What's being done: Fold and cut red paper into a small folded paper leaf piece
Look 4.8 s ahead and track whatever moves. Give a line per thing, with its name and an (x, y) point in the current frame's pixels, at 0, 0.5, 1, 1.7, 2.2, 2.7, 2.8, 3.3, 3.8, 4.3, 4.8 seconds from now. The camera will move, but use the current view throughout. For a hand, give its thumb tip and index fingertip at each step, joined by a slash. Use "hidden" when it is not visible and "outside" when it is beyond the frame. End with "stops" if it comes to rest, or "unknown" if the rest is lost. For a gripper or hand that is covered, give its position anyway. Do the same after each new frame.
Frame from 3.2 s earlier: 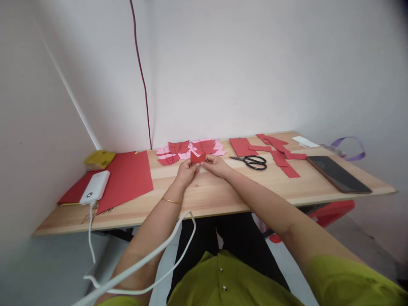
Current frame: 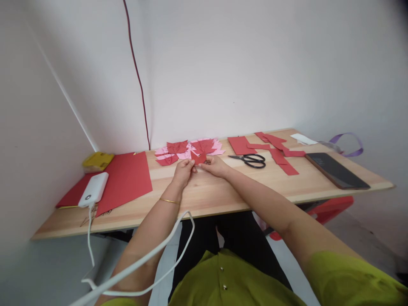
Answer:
left hand: (196, 160)/(195, 166) (201, 164)/(199, 164) (199, 164)/(196, 167) (200, 163)/(197, 165) (200, 163)/(198, 164) (196, 160)/(195, 166) (197, 161)/(196, 166) (201, 164)/(198, 165) (202, 165)/(198, 164) (202, 166)/(199, 165) (199, 164)/(196, 165)
right hand: (199, 165)/(197, 164) (198, 167)/(197, 167) (198, 169)/(196, 167) (200, 162)/(201, 167) (198, 168)/(196, 168) (198, 169)/(195, 169) (198, 169)/(196, 169) (199, 163)/(200, 163) (204, 154)/(203, 161) (199, 161)/(201, 166) (198, 167)/(197, 164)

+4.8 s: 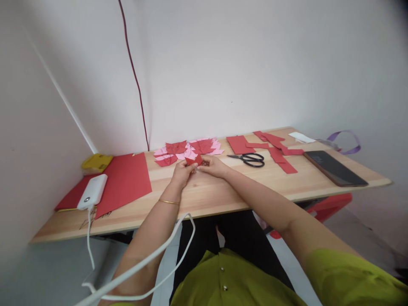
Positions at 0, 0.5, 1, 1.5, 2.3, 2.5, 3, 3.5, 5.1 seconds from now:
left hand: (198, 165)/(195, 165) (192, 157)/(195, 165) (194, 160)/(194, 164) (196, 161)/(194, 166) (197, 162)/(194, 166) (197, 163)/(196, 165) (197, 163)/(195, 167) (194, 158)/(194, 165) (196, 162)/(193, 165)

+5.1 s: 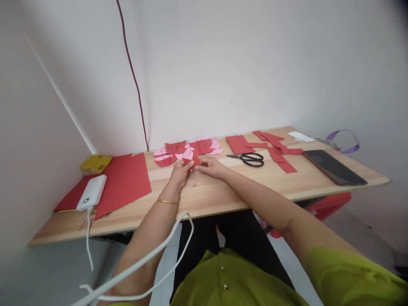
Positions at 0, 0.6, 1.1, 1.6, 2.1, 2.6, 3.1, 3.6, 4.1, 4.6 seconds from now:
left hand: (195, 162)/(192, 165) (197, 163)/(194, 166) (187, 155)/(193, 163) (192, 159)/(193, 166) (197, 163)/(195, 164) (200, 165)/(198, 161) (200, 165)/(199, 167) (200, 167)/(198, 169) stops

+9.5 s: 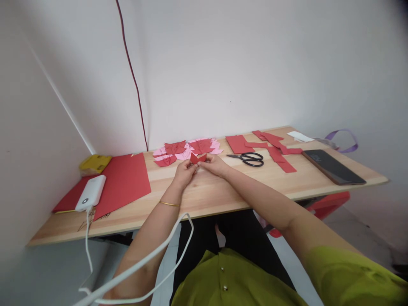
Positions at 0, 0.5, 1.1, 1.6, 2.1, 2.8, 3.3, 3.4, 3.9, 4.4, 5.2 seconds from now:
right hand: (198, 164)/(198, 161) (199, 164)/(198, 161) (198, 164)/(197, 162) (198, 163)/(198, 162) (199, 160)/(199, 163) (199, 161)/(200, 158) (200, 164)/(199, 160) (199, 166)/(197, 160) (199, 159)/(199, 159) (198, 162)/(198, 159) (201, 164)/(198, 151)

